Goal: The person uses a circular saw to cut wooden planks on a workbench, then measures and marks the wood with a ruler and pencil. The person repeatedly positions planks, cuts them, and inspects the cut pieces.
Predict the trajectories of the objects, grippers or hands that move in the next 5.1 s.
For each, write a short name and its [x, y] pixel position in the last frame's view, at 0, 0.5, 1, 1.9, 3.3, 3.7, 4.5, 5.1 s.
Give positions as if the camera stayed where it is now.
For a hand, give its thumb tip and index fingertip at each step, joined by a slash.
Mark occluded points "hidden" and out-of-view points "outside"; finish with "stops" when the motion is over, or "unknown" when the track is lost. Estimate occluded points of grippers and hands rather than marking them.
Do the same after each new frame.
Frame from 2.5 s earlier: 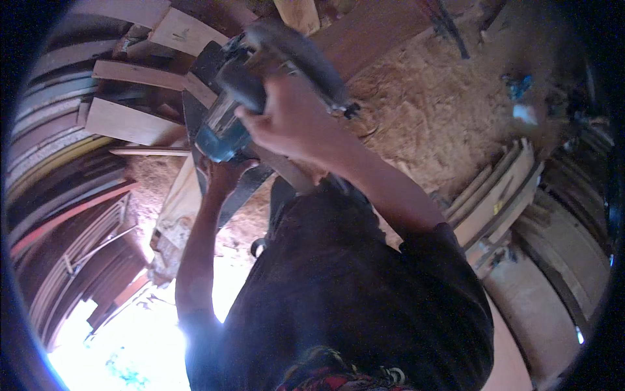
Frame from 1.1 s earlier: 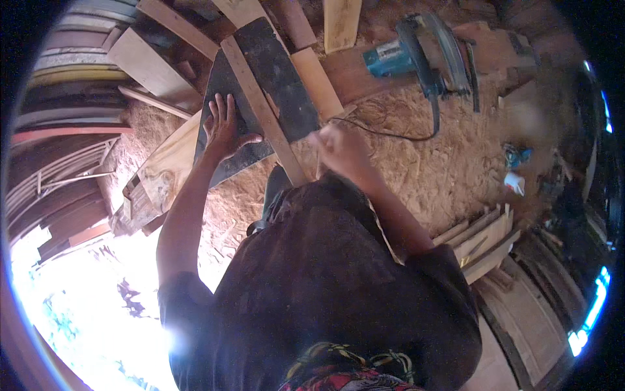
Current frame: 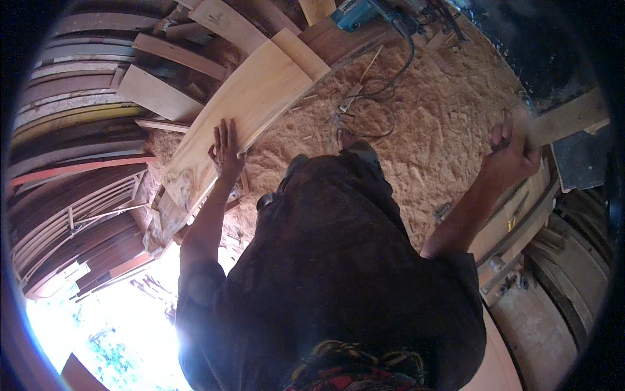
black triangular saw guide with wooden handle: [557, 88] [510, 39] outside outside outside [285, 48] [244, 106] [241, 104]
wide light wooden plank: [244, 106] [221, 129] [213, 149] [171, 142] [221, 131] [212, 167] [190, 156] [197, 164]
left hand: [241, 153]/[231, 121] [245, 144]/[237, 117] [240, 154]/[227, 126] [217, 140]/[206, 131] [257, 138]/[274, 134] [211, 194]/[217, 188] [186, 144]/[184, 141] [209, 117]/[205, 112]
right hand: [521, 112]/[518, 117] [510, 108]/[512, 106] [490, 50]/[477, 51] [489, 57]/[479, 53] [440, 33]/[440, 46] [318, 105]/[322, 110] [274, 134]/[282, 140] [266, 126]/[278, 137]

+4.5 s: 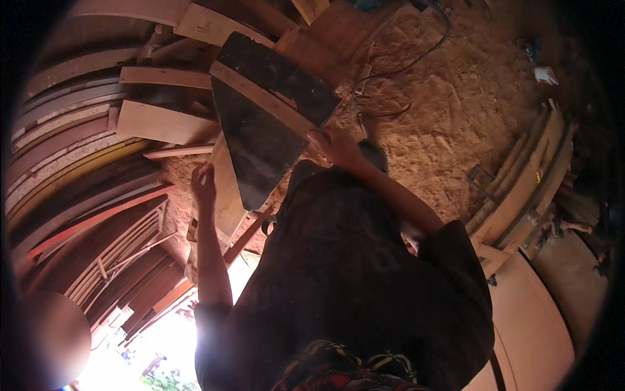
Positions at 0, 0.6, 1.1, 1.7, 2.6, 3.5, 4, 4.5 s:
wide light wooden plank: [227, 181] [244, 191] stops
left hand: [211, 167]/[207, 164] [229, 132]/[222, 128] stops
right hand: [310, 135]/[317, 140] [300, 129]/[312, 137] stops

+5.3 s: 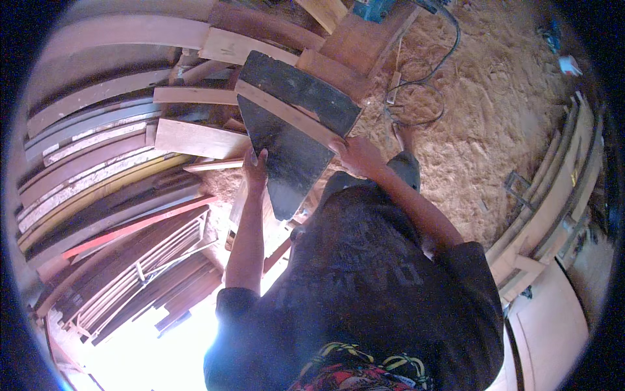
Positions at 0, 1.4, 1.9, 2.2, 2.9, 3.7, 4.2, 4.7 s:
blue circular saw: [379, 9] outside [399, 49] [392, 139] [355, 154] [343, 136] [337, 134] [459, 158]
left hand: [266, 150]/[257, 143] [325, 166]/[279, 130] [325, 163]/[278, 128] [326, 159]/[279, 124] [326, 159]/[279, 125] [300, 162]/[271, 135] [296, 161]/[272, 135] [317, 160]/[270, 125]
right hand: [330, 142]/[343, 152] outside [429, 47]/[429, 37] [409, 147]/[407, 130] [357, 183]/[362, 169] [320, 178]/[327, 158] [316, 170]/[323, 153] [452, 180]/[457, 161]

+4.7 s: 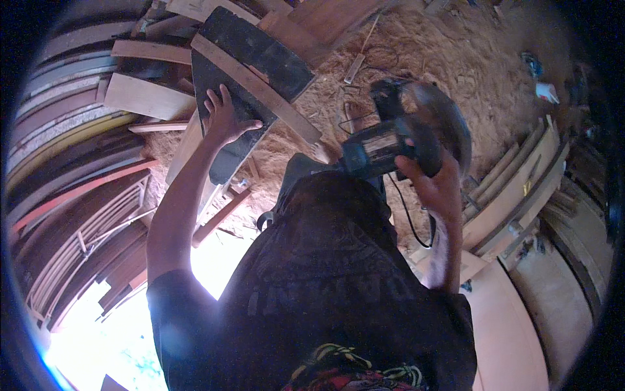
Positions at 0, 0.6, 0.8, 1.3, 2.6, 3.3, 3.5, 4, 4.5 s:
blue circular saw: [410, 137] [422, 185] [417, 175] [373, 131] [285, 90] [256, 70] [247, 66] [225, 56] [208, 44]
left hand: [261, 125]/[219, 84] [255, 125]/[213, 84] [252, 125]/[214, 82] [259, 124]/[220, 82] [272, 124]/[236, 84] [265, 115]/[238, 85] [273, 121]/[238, 86] [280, 134]/[256, 100] [280, 134]/[245, 94]
right hand: [400, 159]/[408, 141] [417, 183]/[423, 180] [405, 177]/[416, 170] [360, 157]/[373, 137] [283, 115]/[294, 105] [252, 91]/[263, 81] [241, 86]/[257, 75] [219, 71]/[234, 62] [200, 58]/[211, 47]

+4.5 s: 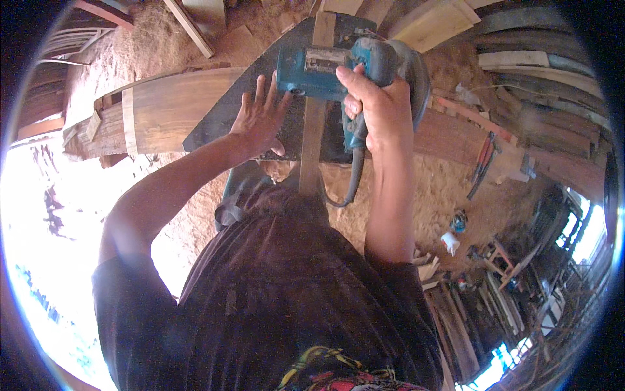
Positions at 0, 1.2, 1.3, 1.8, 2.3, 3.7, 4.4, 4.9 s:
blue circular saw: [359, 73] [461, 143] [458, 143] stops
black triangular saw guide with wooden handle: [298, 100] [298, 100] [298, 100] [298, 100] [298, 100] [306, 82] [401, 135] [448, 305]
wide light wooden plank: [190, 105] [190, 105] [190, 105] [190, 105] [190, 105] [190, 105] [190, 105] [269, 90]
left hand: [276, 152]/[287, 92] [265, 150]/[280, 81] [264, 150]/[280, 80] [266, 144]/[280, 74] unknown
right hand: [339, 71]/[355, 76] [452, 138]/[461, 144] [448, 137]/[458, 144] [429, 141]/[451, 136] [348, 133]/[364, 138] [342, 144]/[357, 138] [386, 203]/[381, 207] [409, 296]/[402, 294]

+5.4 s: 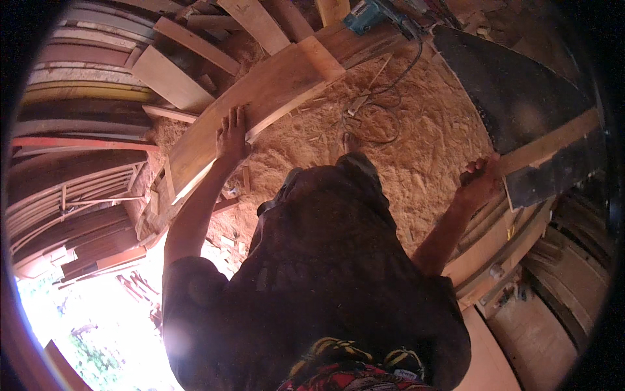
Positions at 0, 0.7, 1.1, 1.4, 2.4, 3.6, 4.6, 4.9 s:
black triangular saw guide with wooden handle: [522, 117] [533, 112] [531, 111] [528, 111] [539, 72] [530, 43] [418, 45] [282, 78]
wide light wooden plank: [249, 108] [235, 106] [230, 99] [229, 98] [257, 133] [238, 96] [262, 117] [208, 151]
left hand: [244, 143]/[239, 108] [215, 132]/[221, 103] [207, 119]/[214, 98] [206, 118]/[209, 96] [251, 165]/[255, 133] [222, 76]/[210, 80] [240, 89]/[233, 91] [202, 97]/[206, 102]
right hand: [494, 156]/[487, 156] [507, 148]/[500, 151] [501, 145]/[495, 147] [500, 144]/[495, 148] [519, 113]/[510, 117] [515, 90]/[507, 92] [430, 92]/[427, 100] [312, 122]/[320, 131]

